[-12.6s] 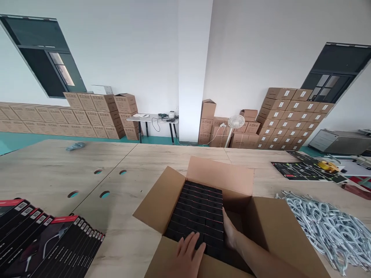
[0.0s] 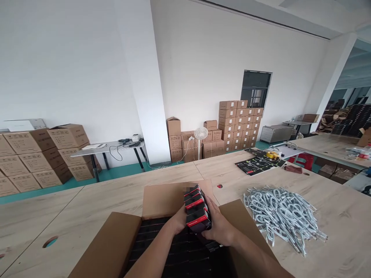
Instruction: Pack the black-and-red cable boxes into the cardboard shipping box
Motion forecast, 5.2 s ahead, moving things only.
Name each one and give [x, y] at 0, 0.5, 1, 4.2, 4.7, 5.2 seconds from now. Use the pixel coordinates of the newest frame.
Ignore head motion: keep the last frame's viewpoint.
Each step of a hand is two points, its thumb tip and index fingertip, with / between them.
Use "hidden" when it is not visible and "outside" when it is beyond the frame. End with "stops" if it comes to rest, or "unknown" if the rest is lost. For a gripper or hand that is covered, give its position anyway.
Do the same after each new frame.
bunch of black-and-red cable boxes: [198, 212] [199, 211] [211, 224] hidden hidden hidden
right hand: [202, 234]/[204, 193] [206, 237]/[205, 197] [219, 251]/[216, 205] unknown

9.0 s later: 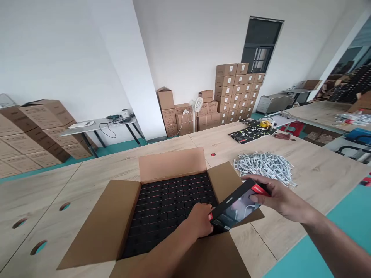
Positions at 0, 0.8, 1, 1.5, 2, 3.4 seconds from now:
single black-and-red cable box: [238, 205] [215, 222] [213, 226] hidden hidden hidden
left hand: [213, 228]/[214, 220] [208, 221]/[209, 220] [207, 221]/[209, 219] [190, 219]/[191, 219] [195, 271]/[193, 242] [199, 269]/[194, 245]
right hand: [249, 195]/[239, 178] [225, 220]/[205, 210] [220, 226]/[204, 217] [227, 230]/[223, 238] [212, 210]/[207, 198] [211, 211]/[208, 201]

